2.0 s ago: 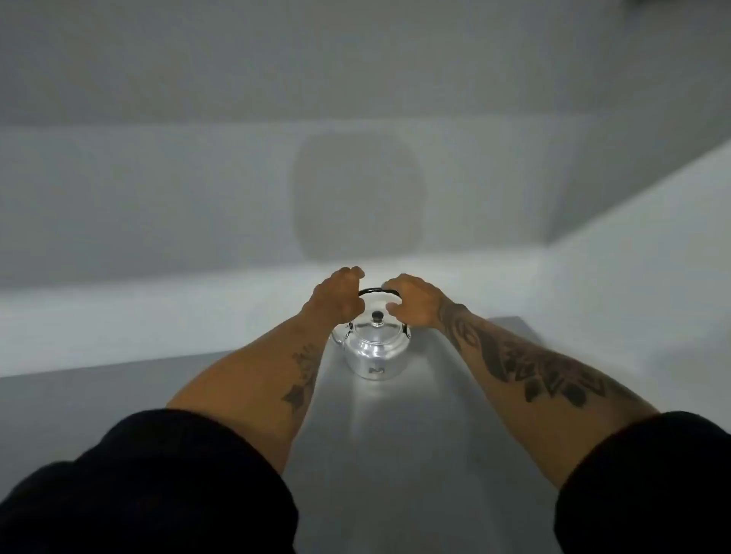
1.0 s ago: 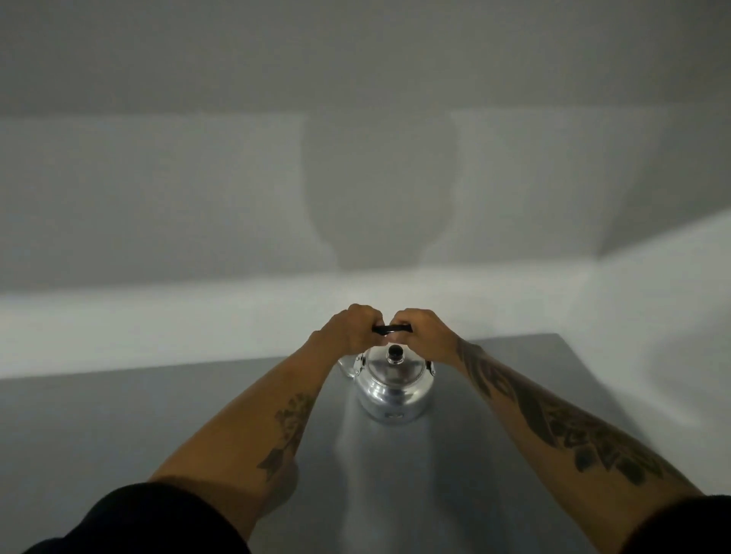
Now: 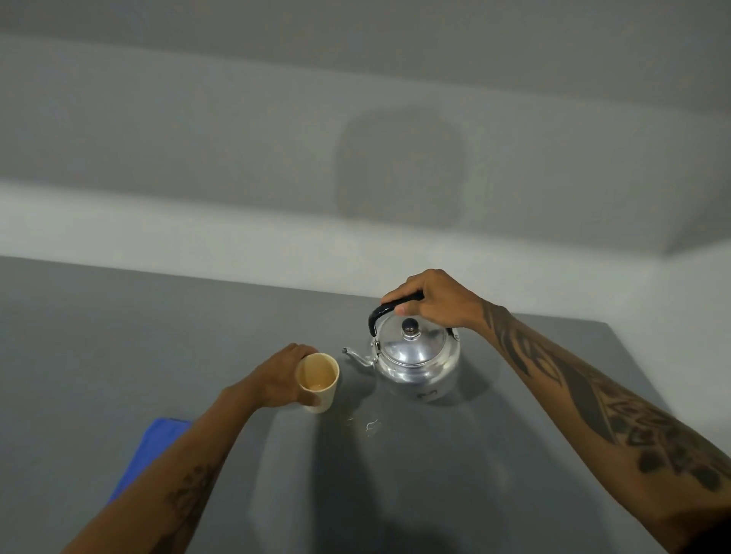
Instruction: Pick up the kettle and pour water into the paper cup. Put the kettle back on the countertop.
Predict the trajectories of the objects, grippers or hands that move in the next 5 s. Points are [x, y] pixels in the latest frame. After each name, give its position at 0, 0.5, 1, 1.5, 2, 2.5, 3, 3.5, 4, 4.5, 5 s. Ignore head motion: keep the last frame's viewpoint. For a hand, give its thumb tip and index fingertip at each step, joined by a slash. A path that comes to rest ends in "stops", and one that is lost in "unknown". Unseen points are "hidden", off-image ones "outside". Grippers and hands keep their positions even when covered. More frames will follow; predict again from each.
silver kettle with black handle: [416, 358] [408, 358] [412, 355] [414, 350] [420, 348] [423, 346] [424, 345] [414, 360] [428, 346] [475, 324] [479, 319]
left hand: [321, 404]/[319, 356] [321, 402]/[319, 356] [321, 401]/[319, 355] [321, 400]/[321, 355] [320, 401]/[320, 357] [320, 401]/[320, 356] [320, 402]/[320, 357] [321, 406]/[318, 345] [418, 305]/[415, 288] [472, 282]/[466, 278] [480, 283]/[475, 279]
right hand: [399, 309]/[384, 300] [373, 317]/[358, 311] [373, 315]/[359, 308] [372, 310]/[359, 303] [375, 308]/[362, 303] [376, 306]/[363, 302] [377, 306]/[364, 301] [389, 312]/[380, 306] [439, 299]/[435, 290] [490, 283]/[484, 276] [494, 283]/[488, 277]

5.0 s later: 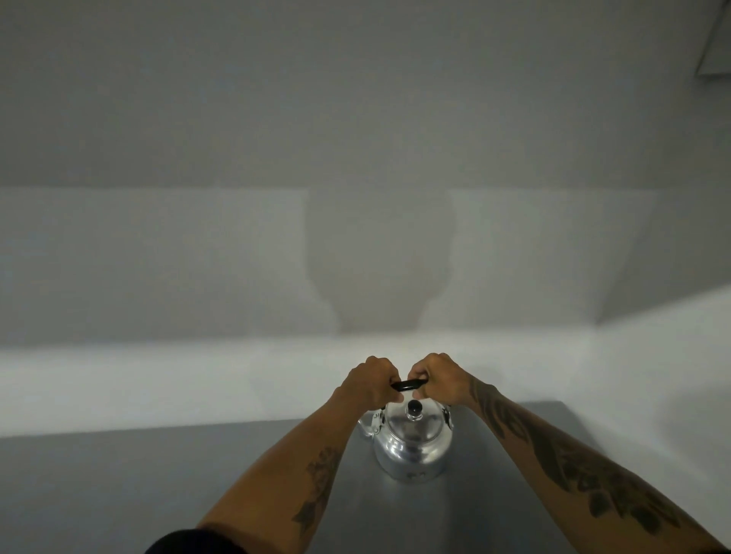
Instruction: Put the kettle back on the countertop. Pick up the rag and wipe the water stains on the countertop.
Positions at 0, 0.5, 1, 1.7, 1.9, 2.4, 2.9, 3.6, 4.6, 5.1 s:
left hand: [401, 399]/[397, 391] [397, 389]/[392, 380] [396, 381]/[394, 361] [318, 392]/[296, 329] [219, 470]/[195, 394] outside outside outside outside outside
right hand: [418, 396]/[411, 387] [414, 389]/[409, 381] [409, 389]/[403, 375] [337, 362]/[347, 311] [241, 427]/[254, 367] outside outside outside outside outside

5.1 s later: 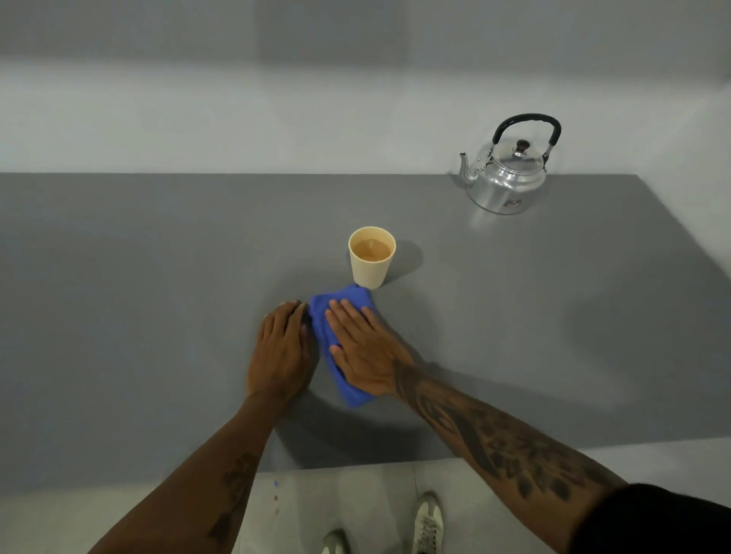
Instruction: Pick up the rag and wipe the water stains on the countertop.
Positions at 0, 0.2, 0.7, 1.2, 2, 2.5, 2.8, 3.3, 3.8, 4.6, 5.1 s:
blue folded rag: [346, 344] [358, 344] [386, 357] [318, 297] [448, 318] [451, 298] [463, 293] [461, 298] [435, 282] [260, 371] [258, 367]
left hand: [303, 327]/[299, 312] [303, 327]/[296, 310] [301, 326]/[294, 310] [314, 340]/[294, 318] [303, 327]/[292, 306] [413, 321]/[398, 301] [463, 296]/[447, 276] [461, 309]/[427, 288] [432, 329]/[414, 334] [262, 414]/[245, 422] [277, 407]/[256, 395]
right hand: [336, 344]/[339, 313] [351, 342]/[355, 313] [374, 354]/[382, 326] [308, 303]/[319, 280] [439, 313]/[440, 290] [443, 271]/[451, 255] [460, 260]/[456, 244] [450, 272]/[456, 266] [437, 244]/[447, 235] [263, 317]/[253, 306] [255, 361]/[250, 348]

